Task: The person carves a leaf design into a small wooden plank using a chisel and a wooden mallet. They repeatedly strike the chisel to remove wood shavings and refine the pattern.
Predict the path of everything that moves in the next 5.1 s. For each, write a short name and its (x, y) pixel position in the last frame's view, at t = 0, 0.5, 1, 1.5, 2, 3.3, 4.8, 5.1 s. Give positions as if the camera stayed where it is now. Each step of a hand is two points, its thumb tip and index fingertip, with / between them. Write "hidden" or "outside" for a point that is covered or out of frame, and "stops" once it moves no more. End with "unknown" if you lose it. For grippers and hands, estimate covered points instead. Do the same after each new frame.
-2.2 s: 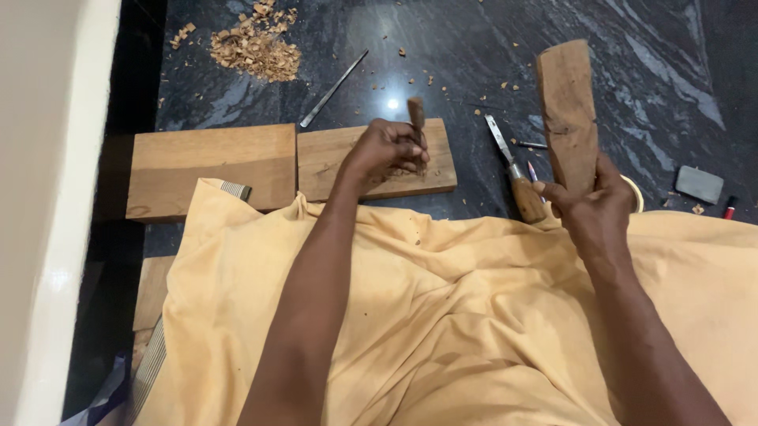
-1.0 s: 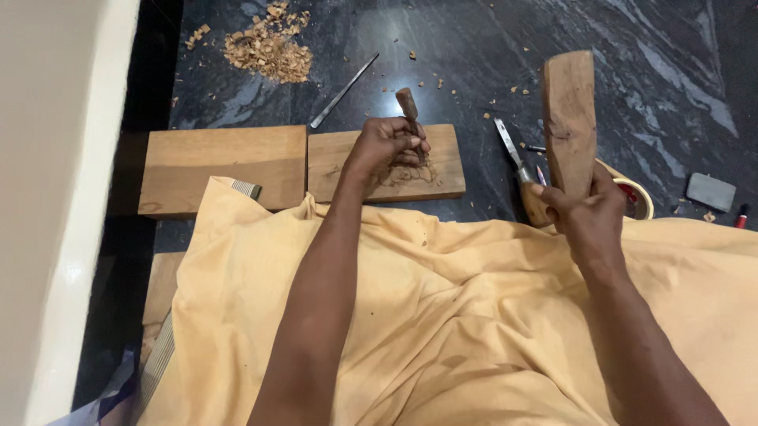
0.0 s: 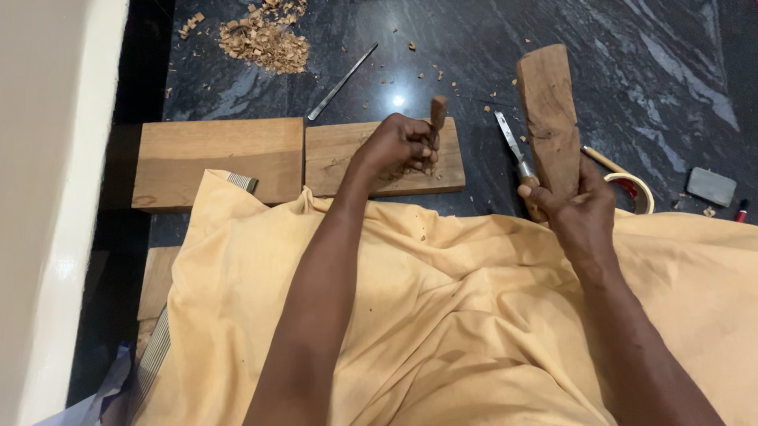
wooden block mallet: (551, 123) (527, 88) (569, 118) (529, 140) (502, 159) (494, 155) (513, 157) (513, 157)
small wooden-handled carving chisel: (435, 128) (438, 132) (425, 129) (420, 123) (366, 123) (340, 115) (288, 116) (283, 114)
small plank with leaf carving: (384, 157) (384, 157) (384, 157) (384, 157) (384, 157) (384, 157) (405, 137) (413, 146)
left hand: (431, 150)/(438, 149) (432, 153)/(440, 155) (427, 150)/(432, 142) (415, 130)/(423, 129) (377, 131)/(380, 128) (356, 116)/(354, 112) (309, 117)/(305, 110) (308, 114)/(301, 107)
right hand: (525, 186)/(551, 155) (525, 157)/(561, 103) (537, 183)/(564, 157) (511, 195)/(533, 174) (489, 194)/(502, 185) (468, 199)/(492, 160) (411, 181)/(384, 100) (390, 178)/(415, 102)

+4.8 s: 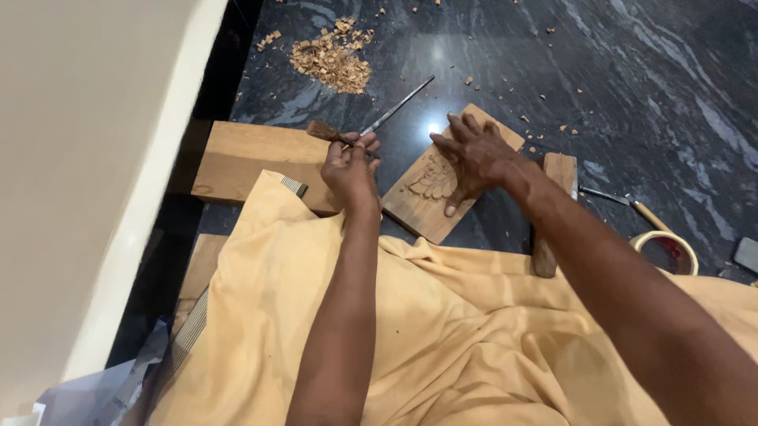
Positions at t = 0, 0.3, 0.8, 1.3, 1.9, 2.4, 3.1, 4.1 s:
wooden block mallet: (555, 208) (555, 208) (556, 215) (565, 214) (565, 209) (590, 196) (540, 216) (567, 118)
small wooden-handled carving chisel: (341, 138) (338, 136) (401, 128) (443, 152) (447, 155) (444, 156) (437, 153) (440, 159)
small plank with leaf carving: (451, 174) (458, 183) (456, 226) stops
left hand: (361, 142)/(358, 135) (360, 139)/(355, 132) (410, 146)/(411, 140) (435, 174)/(440, 172) (437, 177)/(442, 175) (434, 177)/(439, 175) (435, 174)/(436, 167) (433, 179)/(438, 174)
right hand: (448, 215)/(433, 135) (428, 209)/(462, 140) (521, 218)/(561, 178) (533, 266)/(570, 234) (550, 241)/(574, 231) (570, 237)/(574, 220) (532, 256)/(534, 237) (532, 180)/(579, 139)

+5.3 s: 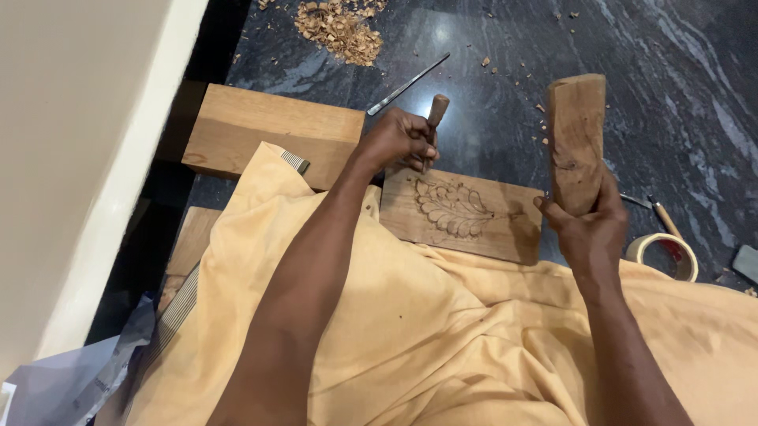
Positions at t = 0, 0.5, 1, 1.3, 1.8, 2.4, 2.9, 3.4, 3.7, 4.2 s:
wooden block mallet: (577, 147) (568, 143) (528, 63) (531, 76) (558, 142) (564, 81) (544, 30) (544, 88) (549, 142) (547, 78)
small wooden-handled carving chisel: (431, 130) (435, 133) (438, 138) (439, 139) (422, 123) (422, 129) (420, 138) (408, 137) (397, 137) (406, 139)
left hand: (433, 151)/(433, 148) (435, 154)/(436, 150) (435, 159)/(437, 155) (438, 160)/(439, 155) (424, 144)/(428, 136) (422, 149)/(428, 142) (417, 158)/(423, 153) (422, 147)/(420, 142) (409, 151)/(406, 145) (415, 155)/(411, 149)
right hand: (538, 199)/(581, 159) (530, 196)/(577, 155) (536, 118)/(558, 49) (521, 141)/(559, 89) (524, 192)/(555, 167) (524, 152)/(563, 111) (512, 62)/(546, 12) (521, 157)/(557, 109) (526, 199)/(559, 164) (520, 152)/(561, 99)

